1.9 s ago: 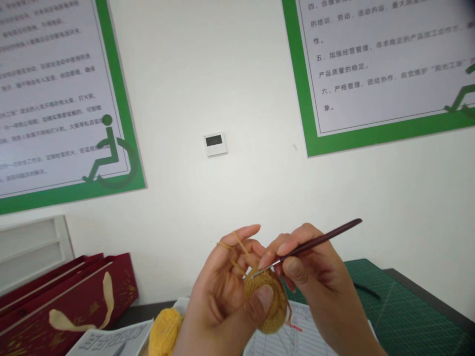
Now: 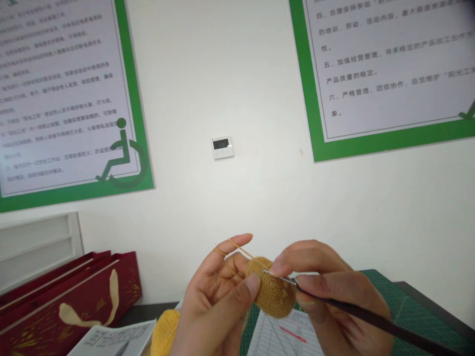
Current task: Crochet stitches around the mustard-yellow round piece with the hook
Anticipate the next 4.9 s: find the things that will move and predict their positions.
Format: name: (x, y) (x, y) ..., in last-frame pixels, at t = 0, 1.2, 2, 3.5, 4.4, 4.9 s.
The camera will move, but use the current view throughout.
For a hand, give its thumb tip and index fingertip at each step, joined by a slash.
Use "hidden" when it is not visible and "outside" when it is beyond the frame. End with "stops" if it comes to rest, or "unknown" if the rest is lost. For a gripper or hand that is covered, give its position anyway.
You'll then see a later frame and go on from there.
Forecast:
crochet hook with dark red handle: (353, 311) (328, 298) (307, 255) (318, 269) (311, 252) (321, 247)
mustard-yellow round crochet piece: (272, 288) (278, 276) (274, 289) (275, 304) (275, 308) (280, 322)
left hand: (259, 269)/(250, 238) (277, 258)/(227, 211) (270, 265)/(250, 220) (277, 270)/(242, 215) (286, 288)/(241, 212) (297, 315)/(257, 216)
right hand: (304, 293)/(301, 285) (292, 277)/(293, 275) (295, 251)/(292, 262) (294, 275)/(295, 273) (306, 256)/(294, 264) (315, 256)/(304, 268)

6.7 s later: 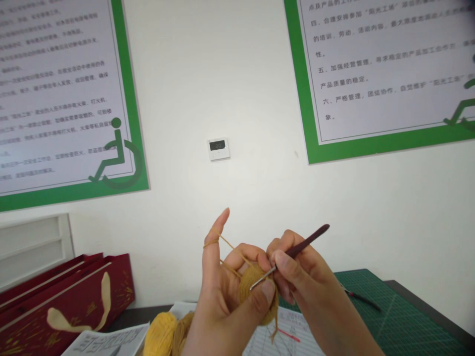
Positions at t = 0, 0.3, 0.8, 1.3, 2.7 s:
crochet hook with dark red handle: (292, 252) (292, 253) (277, 249) (292, 251) (286, 247)
mustard-yellow round crochet piece: (259, 294) (264, 287) (271, 281) (270, 275) (266, 277)
left hand: (275, 273)/(225, 213) (279, 282)/(222, 212) (274, 268)/(233, 220) (270, 268)/(245, 224) (259, 250)/(241, 226)
right hand: (274, 251)/(280, 270) (273, 257)/(272, 261) (273, 239)/(270, 254) (271, 255)/(271, 256) (270, 249)/(267, 251)

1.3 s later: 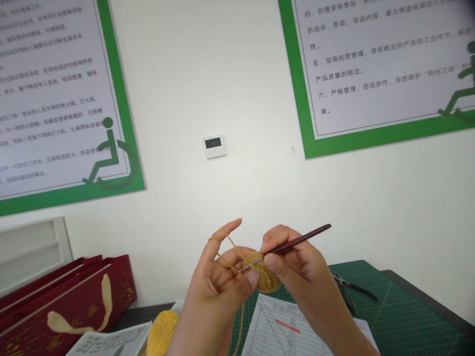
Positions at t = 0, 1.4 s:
left hand: (262, 264)/(238, 222) (251, 247)/(235, 224)

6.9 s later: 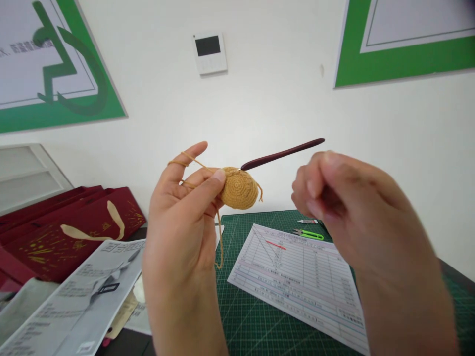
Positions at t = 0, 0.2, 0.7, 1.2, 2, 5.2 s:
crochet hook with dark red handle: (275, 156) (287, 162) (313, 174) (315, 175) (330, 174) (292, 155)
mustard-yellow round crochet piece: (239, 189) (248, 191) (259, 198) (261, 200) (267, 199) (246, 192)
left hand: (227, 170)/(206, 142) (239, 173)/(219, 142) (255, 177)/(235, 142) (253, 170)/(237, 142) (259, 179)/(239, 138) (234, 170)/(211, 140)
right hand: (309, 158)/(302, 204) (279, 170)/(273, 181) (269, 178)/(272, 181) (271, 179)/(276, 183) (275, 185)/(281, 180) (372, 127)/(366, 208)

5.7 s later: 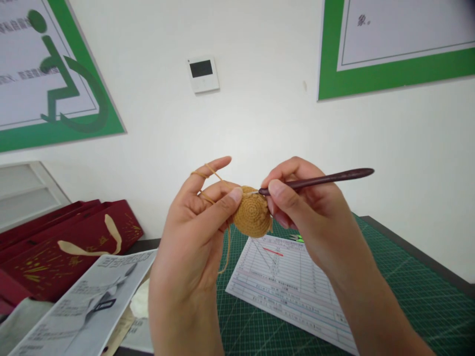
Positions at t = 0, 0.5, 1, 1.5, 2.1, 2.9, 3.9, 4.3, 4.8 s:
crochet hook with dark red handle: (309, 182) (300, 181) (300, 168) (293, 206) (352, 145) (381, 148) (350, 147) (319, 157) (331, 149)
mustard-yellow round crochet piece: (252, 213) (251, 204) (245, 200) (244, 204) (274, 224) (274, 225) (275, 228) (266, 218) (261, 211)
left hand: (244, 191)/(231, 158) (250, 188)/(225, 148) (248, 176)/(208, 136) (256, 179)/(204, 138) (270, 217)/(256, 140) (271, 207)/(265, 146) (271, 218)/(284, 148) (281, 197)/(258, 140) (274, 189)/(244, 134)
right hand: (267, 179)/(269, 188) (262, 180)/(270, 185) (270, 170)/(270, 173) (274, 196)/(265, 190) (356, 145)/(330, 159) (360, 157)/(333, 166) (350, 138)/(328, 166) (289, 163)/(290, 172) (297, 156)/(298, 159)

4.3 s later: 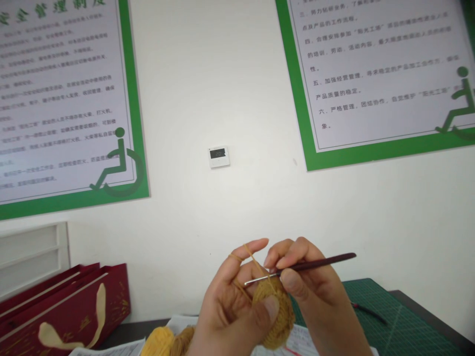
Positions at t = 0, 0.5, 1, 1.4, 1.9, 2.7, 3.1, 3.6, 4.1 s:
crochet hook with dark red handle: (301, 266) (307, 261) (302, 261) (295, 260) (302, 258) (323, 271) (340, 283) (327, 273) (325, 271)
mustard-yellow round crochet piece: (273, 312) (270, 306) (270, 319) (265, 328) (259, 334) (255, 333) stops
left hand: (280, 298)/(265, 243) (277, 289)/(256, 241) (277, 293)/(264, 247) (273, 294)/(265, 252) (270, 299)/(270, 260) (268, 295)/(265, 259) (264, 296)/(264, 258) stops
right hand: (284, 270)/(285, 274) (289, 262)/(289, 266) (289, 263)/(284, 267) (289, 259)/(282, 268) (300, 259)/(290, 268) (308, 283)/(296, 285) (306, 294)/(295, 295) (307, 280)/(296, 282) (310, 281)/(298, 284)

